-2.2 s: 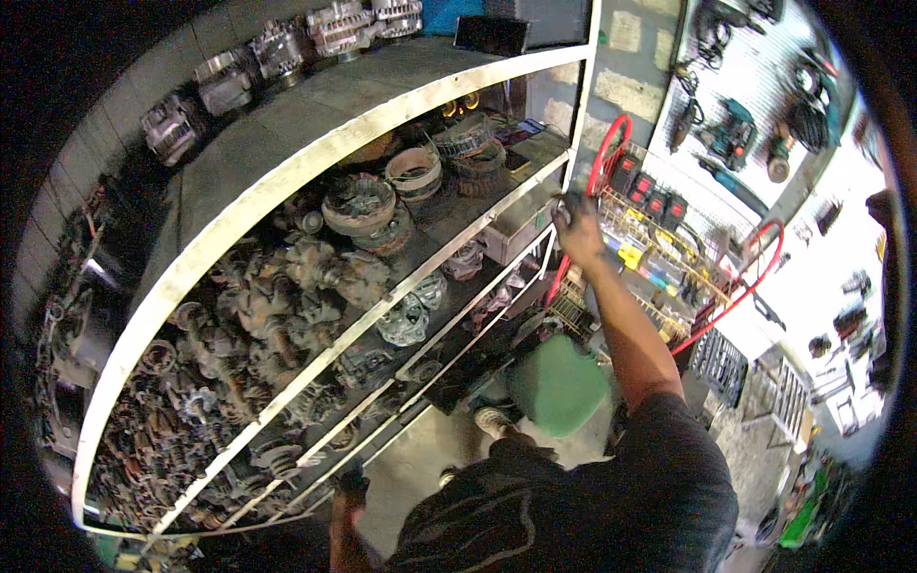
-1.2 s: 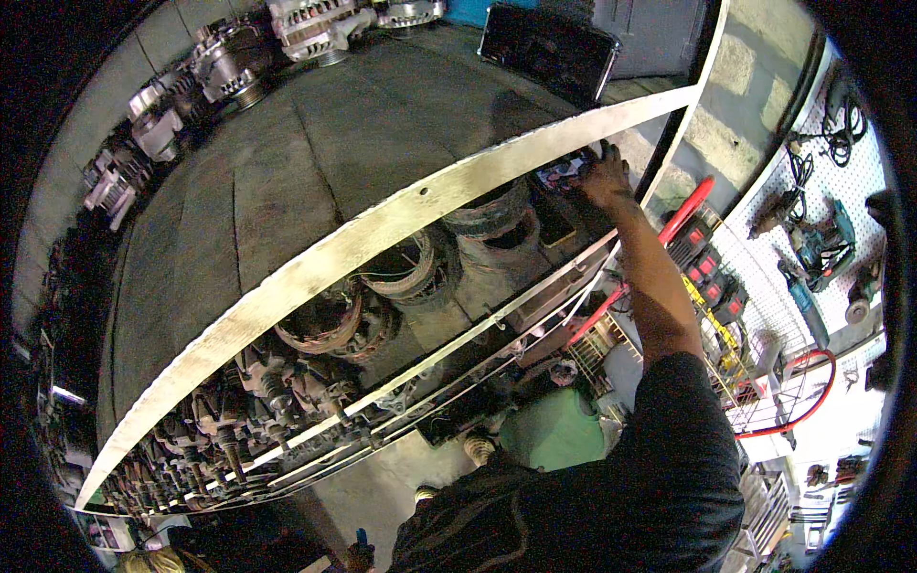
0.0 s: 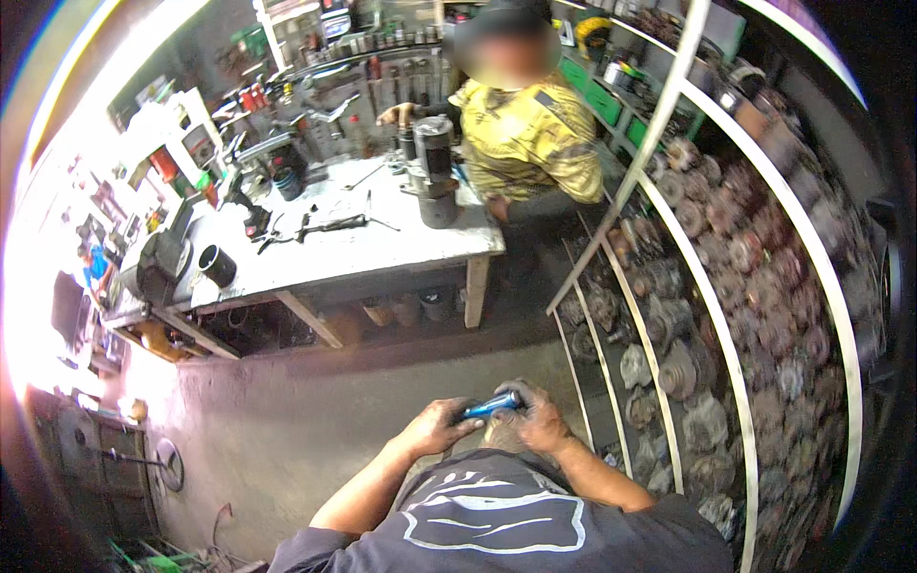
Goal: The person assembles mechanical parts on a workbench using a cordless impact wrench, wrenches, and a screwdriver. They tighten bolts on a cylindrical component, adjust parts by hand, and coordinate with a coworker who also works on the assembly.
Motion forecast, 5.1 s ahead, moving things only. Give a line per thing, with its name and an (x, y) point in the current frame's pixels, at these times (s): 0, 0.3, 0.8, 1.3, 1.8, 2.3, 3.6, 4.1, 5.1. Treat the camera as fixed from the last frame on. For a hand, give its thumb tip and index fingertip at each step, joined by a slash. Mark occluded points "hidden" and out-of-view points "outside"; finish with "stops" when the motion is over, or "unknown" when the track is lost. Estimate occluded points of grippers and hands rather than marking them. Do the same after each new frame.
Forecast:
blue-handled screwdriver: (489, 407) (498, 213) (468, 147) (459, 164) (456, 159) (457, 167) (462, 172) (458, 169) hidden
left hand: (479, 422)/(475, 410) (391, 348)/(386, 346) (387, 235)/(383, 231) (414, 153)/(403, 143) (412, 158)/(404, 143) (410, 176)/(400, 166) (416, 182)/(412, 149) (414, 175)/(411, 144) (406, 148)/(402, 138)
right hand: (495, 409)/(501, 390) (506, 208)/(501, 201) (440, 156)/(459, 134) (429, 168)/(461, 146) (426, 165)/(446, 147) (431, 177)/(445, 152) stops

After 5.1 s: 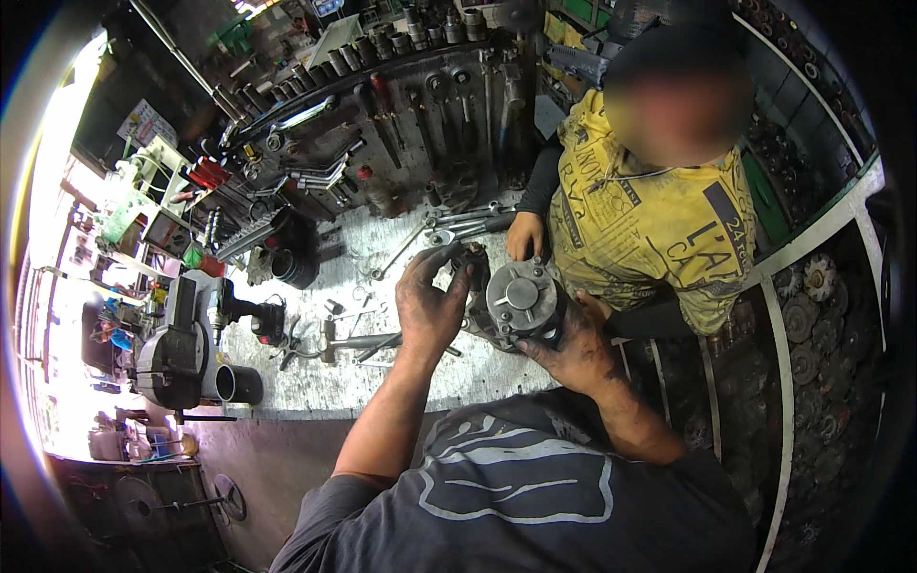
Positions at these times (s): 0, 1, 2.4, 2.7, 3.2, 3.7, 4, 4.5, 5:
blue-handled screwdriver: hidden (569, 336) (425, 251) (486, 241) (489, 232) (561, 221) (563, 220) (552, 227) (498, 238)
grey metal starter motor: (510, 298) (512, 299) (507, 298) (516, 303) (514, 308) (521, 297) (517, 295) (508, 294) (492, 289)
left hand: (465, 270)/(456, 249) (481, 319)/(483, 294) (546, 341)/(513, 265) (541, 348)/(514, 267) (541, 351)/(513, 268) (536, 288)/(536, 257) (532, 284)/(536, 261) (535, 287)/(542, 262) (562, 271)/(552, 245)
right hand: (519, 345)/(539, 284) (711, 248)/(623, 235) (550, 265)/(511, 295) (519, 183)/(514, 267) (529, 207)/(511, 276) (617, 116)/(581, 177) (607, 112)/(574, 176) (611, 110)/(577, 177) (602, 138)/(570, 187)

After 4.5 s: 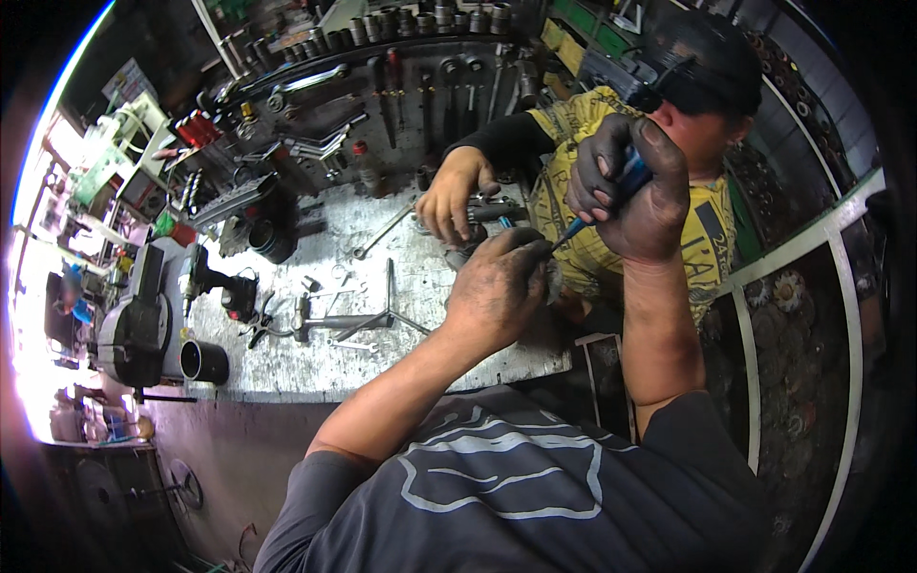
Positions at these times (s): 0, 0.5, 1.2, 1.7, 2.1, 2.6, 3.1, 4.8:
blue-handled screwdriver: (602, 203) (573, 204) (537, 191) (574, 204) (404, 299) (321, 276) (331, 266) (331, 266)
grey metal starter motor: (509, 276) (494, 270) (487, 277) (487, 281) (488, 294) (496, 288) (505, 285) (504, 291)
left hand: (539, 271)/(546, 248) (566, 257)/(559, 232) (564, 275)/(568, 244) (571, 259)/(567, 239) (431, 307)/(413, 282) (326, 301)/(302, 281) (466, 266)/(446, 232) (480, 287)/(468, 240)
right hand: (651, 117)/(610, 168) (655, 137)/(611, 174) (670, 151)/(644, 197) (660, 148)/(601, 162) (607, 262)/(627, 180) (506, 322)/(557, 233) (514, 325)/(561, 233) (523, 322)/(556, 239)

